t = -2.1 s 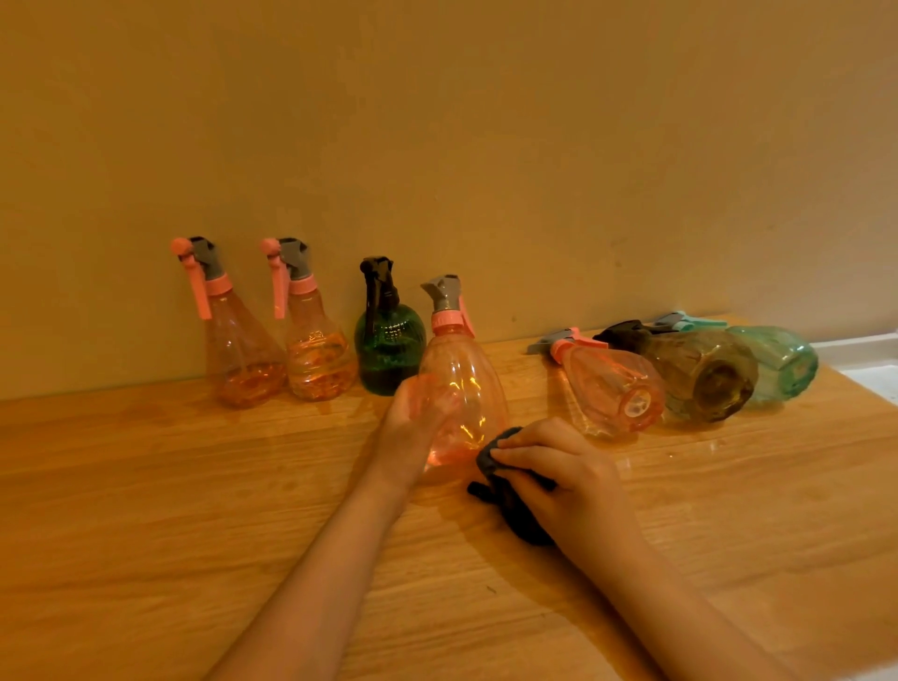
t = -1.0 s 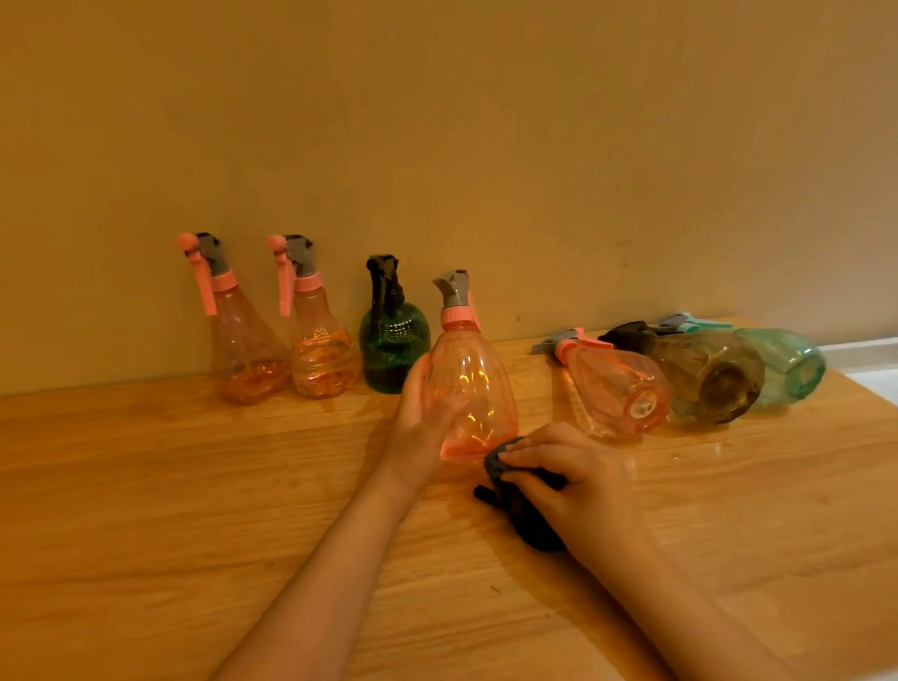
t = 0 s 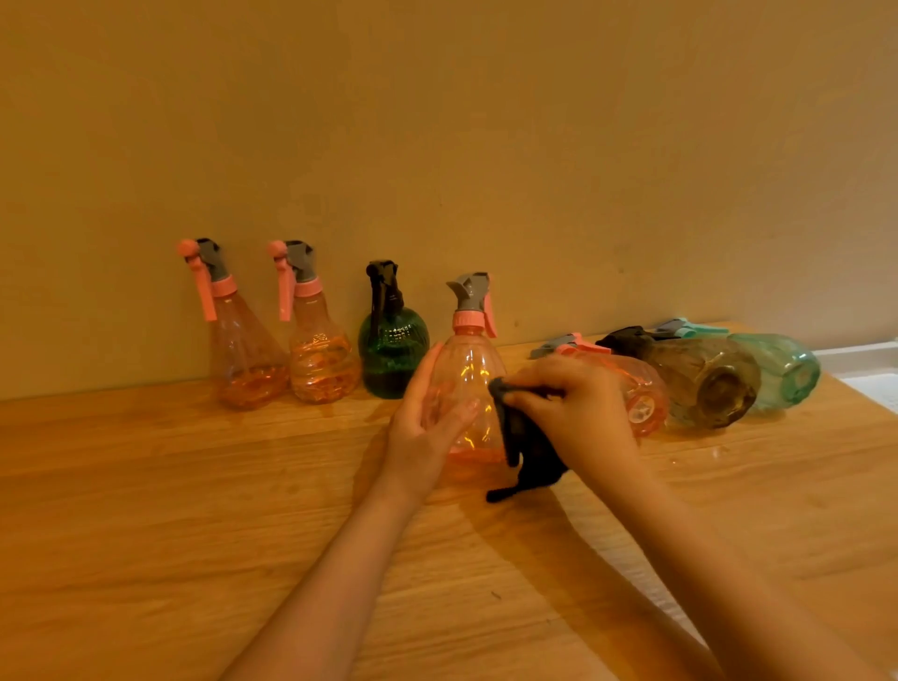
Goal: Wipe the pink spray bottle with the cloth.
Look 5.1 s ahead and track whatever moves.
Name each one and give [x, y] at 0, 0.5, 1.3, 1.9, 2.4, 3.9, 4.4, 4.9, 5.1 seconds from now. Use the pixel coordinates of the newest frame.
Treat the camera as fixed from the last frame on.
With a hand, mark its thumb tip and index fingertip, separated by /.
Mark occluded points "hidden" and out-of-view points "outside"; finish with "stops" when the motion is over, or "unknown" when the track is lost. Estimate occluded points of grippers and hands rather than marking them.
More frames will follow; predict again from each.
pink spray bottle: [471, 388] [481, 394] [469, 384] [461, 388] [474, 395] [476, 387] [473, 386] [450, 378] [450, 376]
dark cloth: [528, 442] [527, 389] [513, 491] [508, 490] [523, 389] [531, 463] [529, 431] [519, 488] [522, 487]
left hand: [481, 394]/[441, 337] [480, 413]/[461, 349] [483, 398]/[447, 344] [473, 393]/[446, 350] [483, 416]/[464, 354] [485, 403]/[464, 356] [482, 401]/[460, 353] [445, 386]/[436, 357] [451, 380]/[438, 355]
right hand: [504, 393]/[500, 379] [502, 339]/[496, 331] [496, 457]/[492, 443] [493, 454]/[487, 445] [497, 341]/[491, 327] [516, 422]/[510, 408] [513, 394]/[504, 377] [503, 465]/[493, 451] [508, 454]/[500, 439]

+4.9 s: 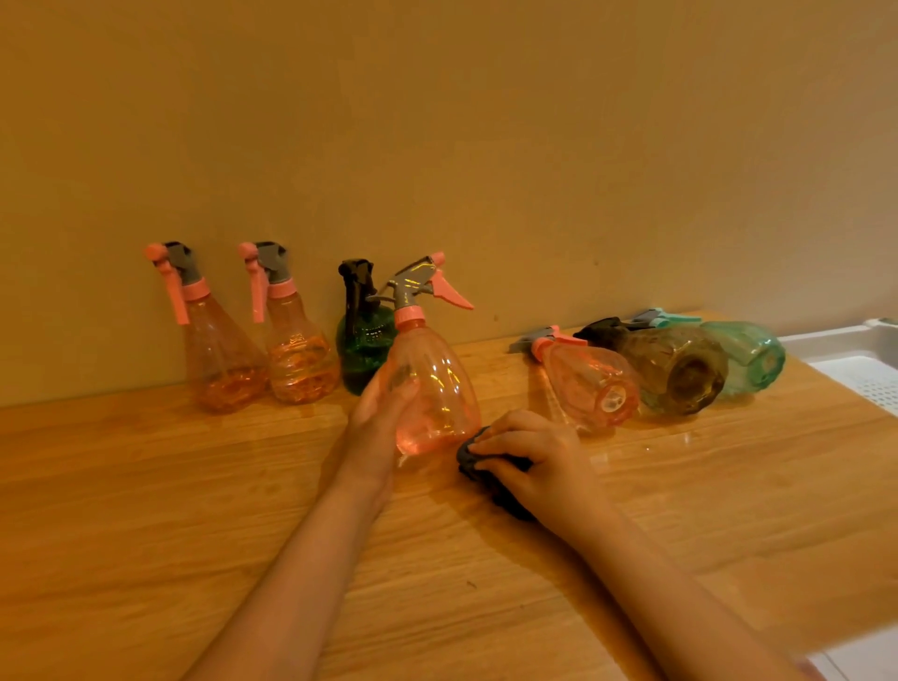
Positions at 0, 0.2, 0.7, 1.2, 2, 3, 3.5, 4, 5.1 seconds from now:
pink spray bottle: [425, 374] [425, 372] [448, 384] [448, 386] [444, 393] [483, 398] [468, 363] [483, 385] [461, 378]
dark cloth: [494, 479] [497, 478] [502, 427] [512, 459] [519, 471] [555, 445] [553, 422] [600, 418] [536, 387]
left hand: [419, 382]/[412, 353] [424, 376]/[415, 352] [445, 398]/[439, 355] [454, 397]/[440, 360] [427, 369]/[414, 341] [514, 467]/[475, 330] [507, 403]/[444, 308] [532, 455]/[480, 317] [517, 439]/[460, 309]
right hand: [478, 457]/[468, 444] [482, 446]/[474, 432] [491, 389]/[485, 368] [498, 415]/[492, 394] [507, 431]/[498, 414] [548, 384]/[560, 360] [544, 365]/[552, 342] [567, 355]/[579, 339] [500, 349]/[481, 329]

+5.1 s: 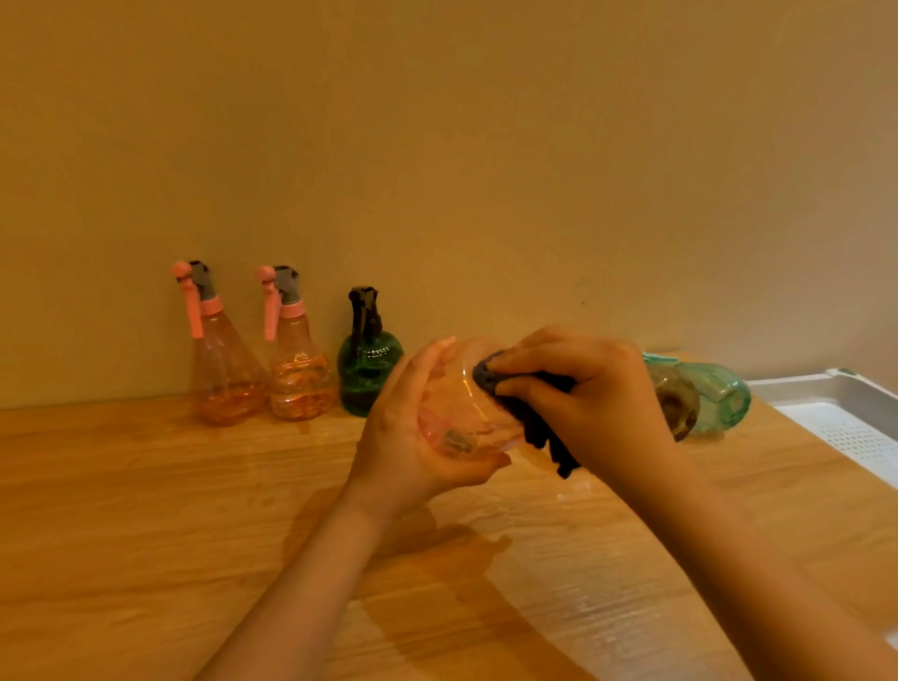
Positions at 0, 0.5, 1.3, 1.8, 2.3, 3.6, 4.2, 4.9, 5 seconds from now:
pink spray bottle: [463, 400] [458, 405] [448, 394] [447, 394] [477, 430] [455, 469] [452, 426] [468, 433] [469, 433]
dark cloth: [530, 411] [524, 427] [503, 387] [515, 406] [562, 486] [538, 462] [524, 478] [515, 413] [515, 413]
left hand: [511, 458]/[466, 339] [508, 458]/[466, 341] [495, 446]/[437, 330] [500, 448]/[440, 332] [524, 496]/[498, 370] [427, 419]/[428, 489] [470, 436]/[424, 391] [493, 471]/[448, 388] [495, 473]/[448, 388]
right hand: [500, 376]/[485, 357] [492, 390]/[479, 374] [474, 355]/[460, 342] [482, 374]/[469, 360] [544, 434]/[549, 419] [495, 413]/[490, 407] [501, 432]/[499, 420] [499, 373]/[503, 358] [497, 375]/[502, 360]

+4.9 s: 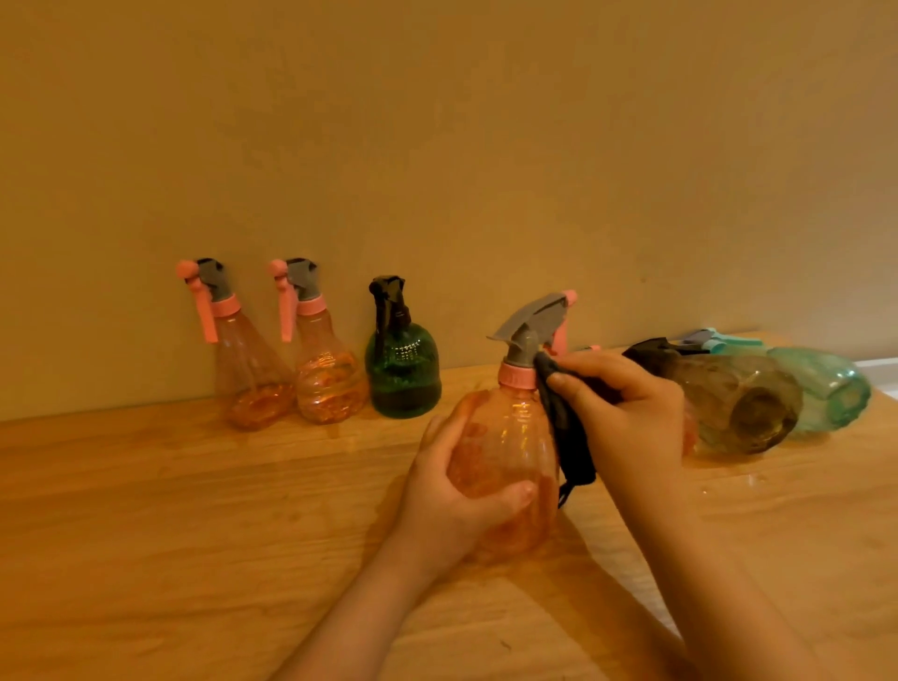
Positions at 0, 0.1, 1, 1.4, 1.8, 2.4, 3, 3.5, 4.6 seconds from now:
pink spray bottle: [509, 447] [511, 446] [501, 450] [502, 449] [494, 446] [492, 452] [487, 456] [498, 455] [502, 471]
dark cloth: [567, 424] [567, 426] [538, 411] [545, 409] [536, 420] [537, 423] [500, 379] [540, 340] [476, 375]
left hand: [541, 496]/[485, 391] [544, 498]/[485, 391] [551, 495]/[489, 385] [536, 490]/[493, 386] [539, 485]/[479, 368] [512, 498]/[491, 405] [523, 474]/[487, 385] [528, 466]/[500, 410] [534, 460]/[501, 410]
right hand: [545, 374]/[550, 359] [542, 377]/[548, 361] [527, 391]/[520, 372] [535, 385]/[529, 365] [528, 391]/[523, 371] [522, 395]/[525, 373] [486, 378]/[483, 359] [521, 303]/[504, 296] [458, 369]/[445, 365]

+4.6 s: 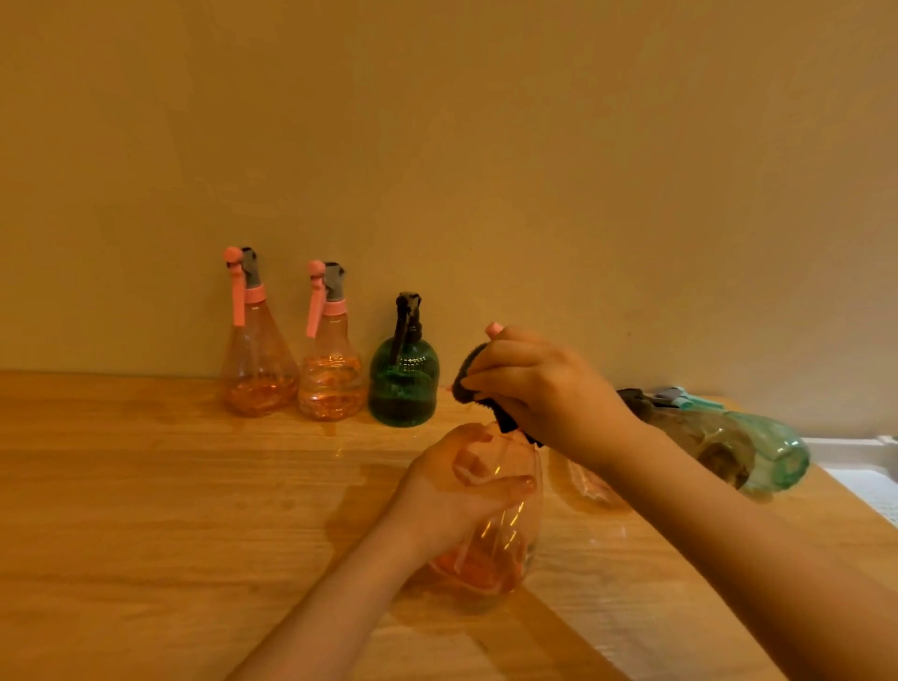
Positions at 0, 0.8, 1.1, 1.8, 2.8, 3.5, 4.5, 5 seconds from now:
pink spray bottle: [497, 484] [493, 483] [497, 475] [496, 478] [504, 478] [487, 471] [476, 447] [477, 445]
dark cloth: [491, 393] [550, 394] [578, 399] [604, 421] [612, 441] [583, 438] [579, 455] [572, 441]
left hand: [528, 477]/[502, 429] [524, 490]/[493, 427] [523, 488]/[504, 433] [520, 515]/[497, 424] [532, 521]/[502, 420] [501, 510]/[485, 418] [510, 483]/[449, 391] [511, 492]/[468, 407]
right hand: [476, 385]/[464, 380] [533, 348]/[517, 342] [567, 345]/[555, 328] [597, 368]/[600, 345] [594, 384]/[589, 370] [575, 385]/[576, 377] [572, 406]/[575, 395] [571, 395]/[572, 379]

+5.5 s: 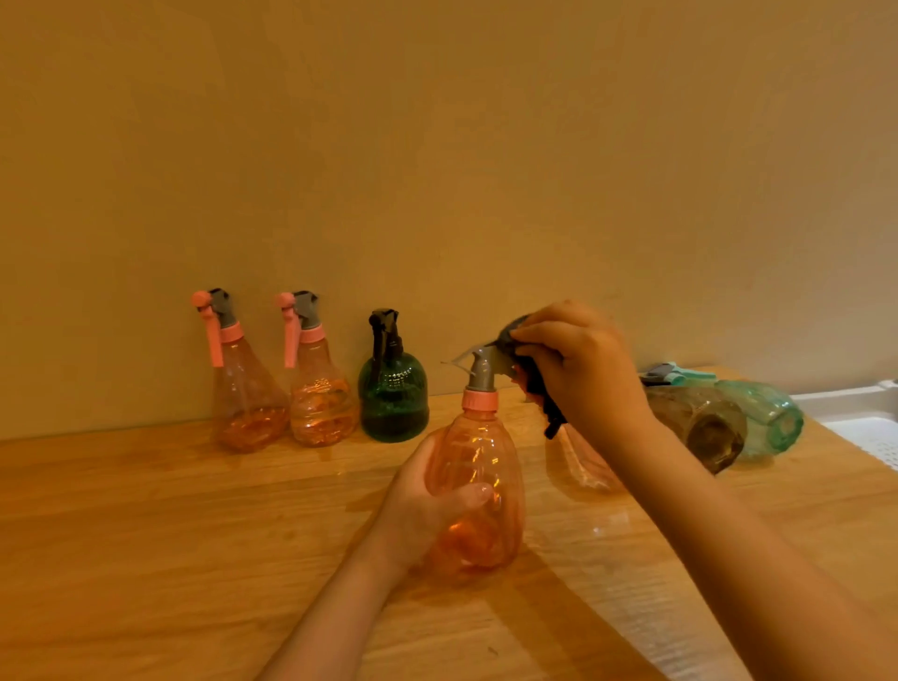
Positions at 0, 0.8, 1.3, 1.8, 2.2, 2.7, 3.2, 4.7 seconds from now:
pink spray bottle: [477, 466] [480, 472] [476, 472] [476, 474] [469, 469] [477, 474] [480, 475] [458, 460]
dark cloth: [532, 369] [540, 375] [548, 402] [559, 381] [539, 392] [515, 400] [561, 396] [548, 414]
left hand: [498, 497]/[481, 431] [496, 497]/[482, 434] [496, 500]/[484, 436] [493, 504]/[482, 436] [491, 496]/[478, 435] [506, 498]/[485, 433] [502, 507]/[485, 436] [471, 515]/[457, 431]
right hand: [529, 343]/[515, 338] [540, 339]/[527, 332] [552, 361]/[540, 350] [562, 335]/[548, 324] [538, 348]/[527, 336] [511, 357]/[501, 349] [566, 357]/[554, 344] [552, 367]/[538, 355]

